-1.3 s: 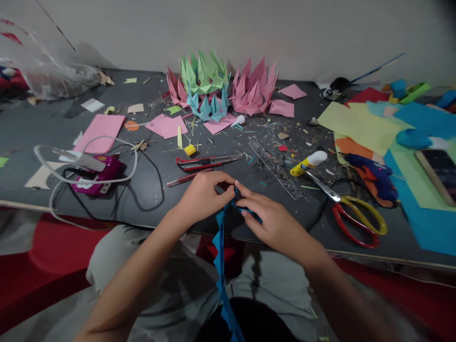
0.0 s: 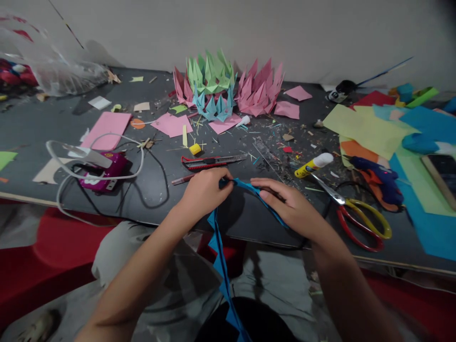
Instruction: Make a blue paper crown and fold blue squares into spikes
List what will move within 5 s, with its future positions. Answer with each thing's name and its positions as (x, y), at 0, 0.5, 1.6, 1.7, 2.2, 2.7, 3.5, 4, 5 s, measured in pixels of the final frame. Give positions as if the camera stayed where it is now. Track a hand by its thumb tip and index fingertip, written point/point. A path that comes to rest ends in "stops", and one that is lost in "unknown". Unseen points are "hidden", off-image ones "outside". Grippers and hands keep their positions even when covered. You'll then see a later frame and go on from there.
blue spiked paper crown strip: (216, 237) (211, 233) (222, 211) (227, 215) (227, 218) (235, 222) (228, 225) (228, 228) (233, 222)
left hand: (229, 184)/(232, 182) (227, 179)/(233, 176) (240, 178)/(241, 175) (242, 179)/(242, 179) (244, 179)/(243, 177) (247, 180)/(246, 174) (248, 187)/(247, 185) (244, 189)/(245, 191) (244, 183)/(242, 182)
right hand: (259, 194)/(249, 187) (235, 213)/(232, 192) (251, 183)/(248, 182) (252, 181)/(249, 183) (252, 183)/(253, 181) (262, 188)/(251, 182) (256, 192)/(246, 187) (246, 189)/(244, 193) (257, 182)/(255, 171)

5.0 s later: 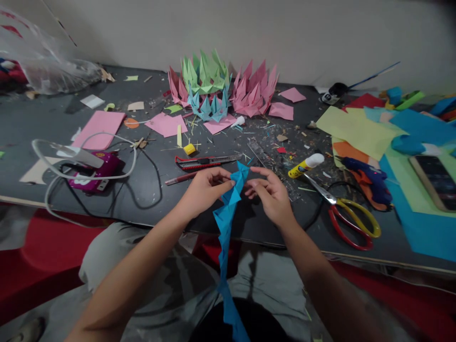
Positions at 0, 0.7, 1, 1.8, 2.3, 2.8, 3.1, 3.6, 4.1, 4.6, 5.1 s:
blue spiked paper crown strip: (225, 223) (219, 220) (222, 213) (224, 213) (232, 218) (228, 217) (227, 216) (230, 214) (228, 223) (224, 225) (224, 224)
left hand: (236, 184)/(235, 183) (245, 187)/(241, 172) (242, 182)/(241, 187) (238, 181)/(242, 177) (225, 173)/(228, 170) (240, 188)/(239, 183) (241, 191)/(245, 183) (239, 189)/(246, 183) (236, 188)/(243, 180) (237, 189)/(242, 180) (240, 188)/(243, 181)
right hand: (250, 183)/(248, 172) (256, 176)/(255, 178) (250, 182)/(251, 181) (245, 187)/(246, 183) (251, 184)/(252, 187) (244, 190)/(244, 183) (245, 191)/(247, 186) (246, 190)/(245, 187) (249, 196)/(240, 194) (248, 197)/(236, 197) (244, 194)/(244, 187)

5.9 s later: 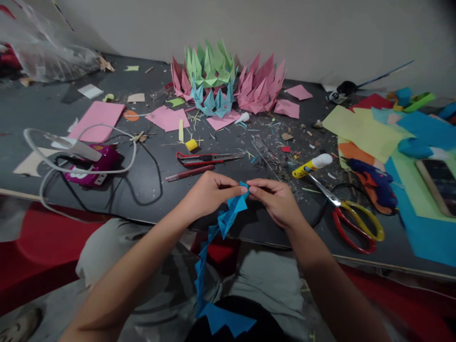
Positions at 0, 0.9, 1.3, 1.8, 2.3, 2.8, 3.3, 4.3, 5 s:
blue spiked paper crown strip: (225, 221) (230, 224) (233, 225) (234, 225) (232, 219) (223, 216) (239, 176) (229, 137) (232, 135)
left hand: (247, 191)/(242, 200) (248, 186)/(244, 191) (250, 190)/(235, 202) (250, 189)/(240, 200) (243, 176)/(232, 190) (246, 175)/(244, 178) (228, 189)/(238, 174) (160, 196)/(197, 187) (213, 200)/(215, 202)
right hand: (249, 189)/(248, 183) (249, 188)/(249, 182) (250, 188)/(251, 181) (249, 189)/(254, 185) (248, 189)/(247, 179) (253, 185)/(245, 175) (300, 162)/(293, 159) (272, 180)/(268, 167) (287, 176)/(265, 170)

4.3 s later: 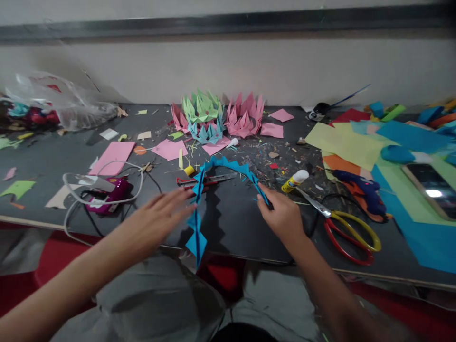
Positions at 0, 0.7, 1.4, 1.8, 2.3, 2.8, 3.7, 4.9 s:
left hand: (164, 219)/(195, 209) (209, 219)/(212, 221) (200, 207)/(201, 205) (197, 201)/(197, 205) (208, 208)/(214, 211) (218, 210)/(218, 211) (222, 206)/(219, 203) (225, 208)/(225, 208)
right hand: (262, 197)/(258, 185) (274, 193)/(254, 188) (274, 166)/(263, 172) (266, 171)/(262, 177) (246, 188)/(242, 188) (241, 199)/(239, 199) (235, 207)/(235, 205) (233, 207)/(234, 207)

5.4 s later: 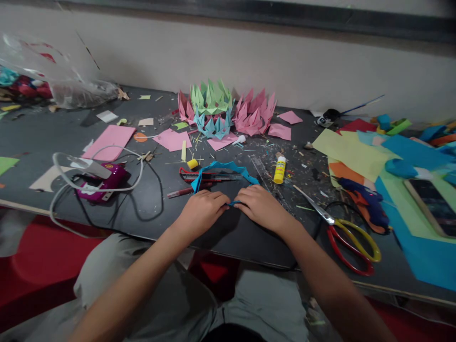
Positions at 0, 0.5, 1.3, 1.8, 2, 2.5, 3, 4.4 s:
blue spiked paper crown strip: (224, 166) (226, 165) (228, 162) (233, 163) (235, 161) (237, 161) (233, 156) (231, 153)
yellow glue stick: (280, 169) (280, 169) (281, 170) (297, 186) (307, 190) (287, 194) (266, 198) (268, 194)
left hand: (226, 207)/(226, 206) (222, 202)/(226, 199) (226, 205)/(229, 203) (265, 215)/(249, 204) (270, 212)/(261, 197) (253, 205)/(257, 205) (248, 204)/(256, 204) (245, 204)/(255, 204)
right hand: (236, 206)/(235, 205) (248, 202)/(242, 203) (279, 164)/(283, 154) (296, 184)/(295, 170) (291, 191)/(294, 175) (277, 200)/(271, 199) (258, 208)/(259, 208) (259, 206)/(262, 207)

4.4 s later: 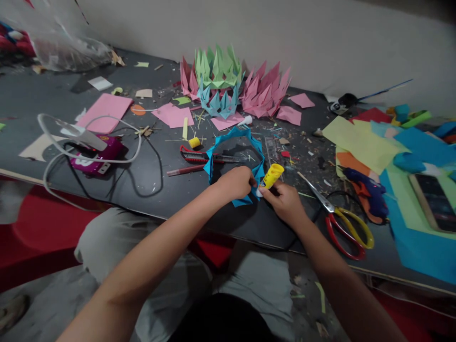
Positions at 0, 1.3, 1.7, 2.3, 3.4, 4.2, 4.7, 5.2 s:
blue spiked paper crown strip: (235, 133) (233, 135) (231, 135) (230, 135) (232, 131) (228, 140) (236, 142) (235, 148)
yellow glue stick: (270, 179) (289, 177) (270, 183) (281, 180) (326, 151) (328, 148) stops
left hand: (245, 187)/(256, 188) (254, 182)/(255, 186) (256, 180)/(260, 180) (256, 180)/(260, 180) (244, 181)/(251, 188) (243, 178)/(250, 182) (217, 171)/(224, 178) (222, 200)/(229, 190)
right hand: (260, 189)/(263, 191) (275, 184)/(272, 186) (258, 191)/(262, 192) (269, 189)/(272, 189) (317, 160)/(314, 150) (248, 188)/(241, 171) (245, 192)/(240, 191) (242, 199)/(241, 201)

